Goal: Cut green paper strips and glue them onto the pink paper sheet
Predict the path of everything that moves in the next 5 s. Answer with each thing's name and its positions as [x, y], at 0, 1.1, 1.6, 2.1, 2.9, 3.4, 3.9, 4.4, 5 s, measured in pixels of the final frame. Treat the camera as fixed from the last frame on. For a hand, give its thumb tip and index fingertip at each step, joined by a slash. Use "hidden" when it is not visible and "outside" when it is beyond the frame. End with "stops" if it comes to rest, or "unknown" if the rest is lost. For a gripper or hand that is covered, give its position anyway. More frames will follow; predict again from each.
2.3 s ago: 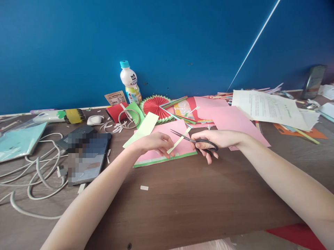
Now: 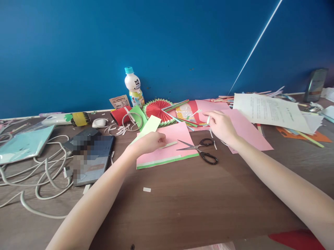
thin roll of double-sided tape: [132, 122] [132, 121] [134, 123] [146, 125] [166, 136] [169, 140] [165, 139] [160, 139] [160, 143]
short pale paper offcut: [209, 120] [202, 125] stops
left hand: [165, 144]/[164, 147] [133, 132]/[137, 128] [135, 131]/[136, 130] [153, 124]/[152, 125] [175, 135]/[176, 137] [179, 141]/[181, 137] [176, 137]/[179, 138] [167, 134]/[170, 126] [168, 133]/[171, 127]
right hand: [212, 119]/[201, 115] [195, 132]/[186, 134] [195, 132]/[187, 135] [195, 130]/[186, 125] [186, 146]/[176, 130] [186, 139]/[183, 140] [191, 128]/[189, 120] [209, 155]/[201, 144] [211, 147]/[203, 145]

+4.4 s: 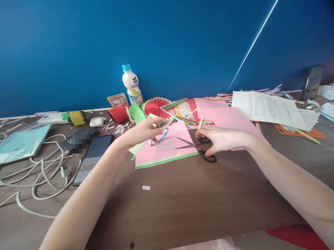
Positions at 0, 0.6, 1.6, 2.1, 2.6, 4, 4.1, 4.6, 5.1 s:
black-handled scissors: [196, 146] [195, 141] [191, 135] [194, 135] [198, 137] [196, 139] stops
thin roll of double-sided tape: [159, 137] [159, 141] [159, 139] [154, 138] [154, 140] [154, 142] stops
left hand: [165, 132]/[169, 124] [167, 131]/[170, 125] [170, 132]/[174, 122] [161, 131]/[167, 126] [166, 138]/[163, 138] [168, 140]/[164, 142] [168, 141]/[163, 143] [168, 139]/[163, 141] [169, 139]/[164, 140]
right hand: [208, 153]/[200, 142] [210, 145]/[202, 143] [193, 143]/[189, 141] [199, 144]/[192, 139] [205, 146]/[194, 142] [204, 150]/[194, 144] [204, 150]/[195, 145] [201, 148]/[194, 144] [202, 147]/[195, 143]

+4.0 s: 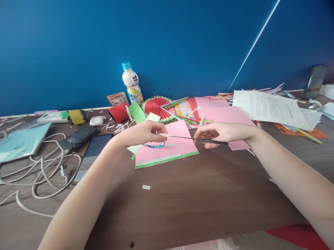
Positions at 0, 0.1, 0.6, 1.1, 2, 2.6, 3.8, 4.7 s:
left hand: [168, 140]/[164, 141] [168, 140]/[164, 142] [168, 138]/[164, 140] [169, 138]/[164, 139] [169, 136]/[164, 139] [165, 133]/[160, 136] [170, 138]/[165, 141] [170, 139]/[165, 141]
right hand: [205, 149]/[195, 144] [205, 149]/[195, 144] [202, 148]/[194, 143] [203, 147]/[195, 142] [205, 144]/[199, 143] [207, 143]/[201, 140] [206, 145]/[200, 143] [206, 147]/[199, 144]

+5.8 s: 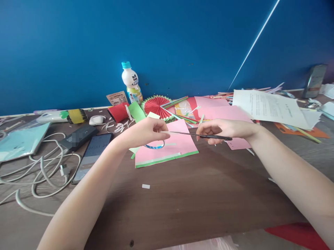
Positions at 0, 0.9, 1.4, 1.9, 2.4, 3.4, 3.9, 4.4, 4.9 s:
black-handled scissors: [199, 135] [198, 136] [199, 137] [200, 137] [201, 137] [203, 136] [203, 135] [205, 136] [207, 137]
left hand: [171, 137]/[166, 139] [171, 138]/[165, 140] [171, 139]/[166, 141] [171, 140]/[165, 142] [171, 139]/[167, 142] [173, 135]/[172, 132] [175, 135]/[172, 134] stops
right hand: [205, 144]/[199, 142] [205, 146]/[199, 142] [208, 146]/[200, 141] [209, 147]/[200, 142] [209, 146]/[201, 142] [210, 143]/[204, 141] [211, 144]/[203, 141] [215, 144]/[207, 143] [218, 144]/[208, 145]

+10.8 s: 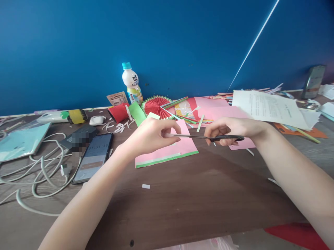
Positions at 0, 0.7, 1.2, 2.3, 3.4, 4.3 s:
black-handled scissors: [207, 138] [207, 137] [207, 139] hidden [195, 140] [195, 140]
thin roll of double-sided tape: hidden hidden [161, 145] [160, 141] [165, 139] [165, 138]
left hand: [177, 139]/[177, 137] [175, 136]/[177, 137] [175, 136]/[174, 142] [169, 127]/[170, 126] [167, 119]/[164, 124] [162, 118]/[161, 121]

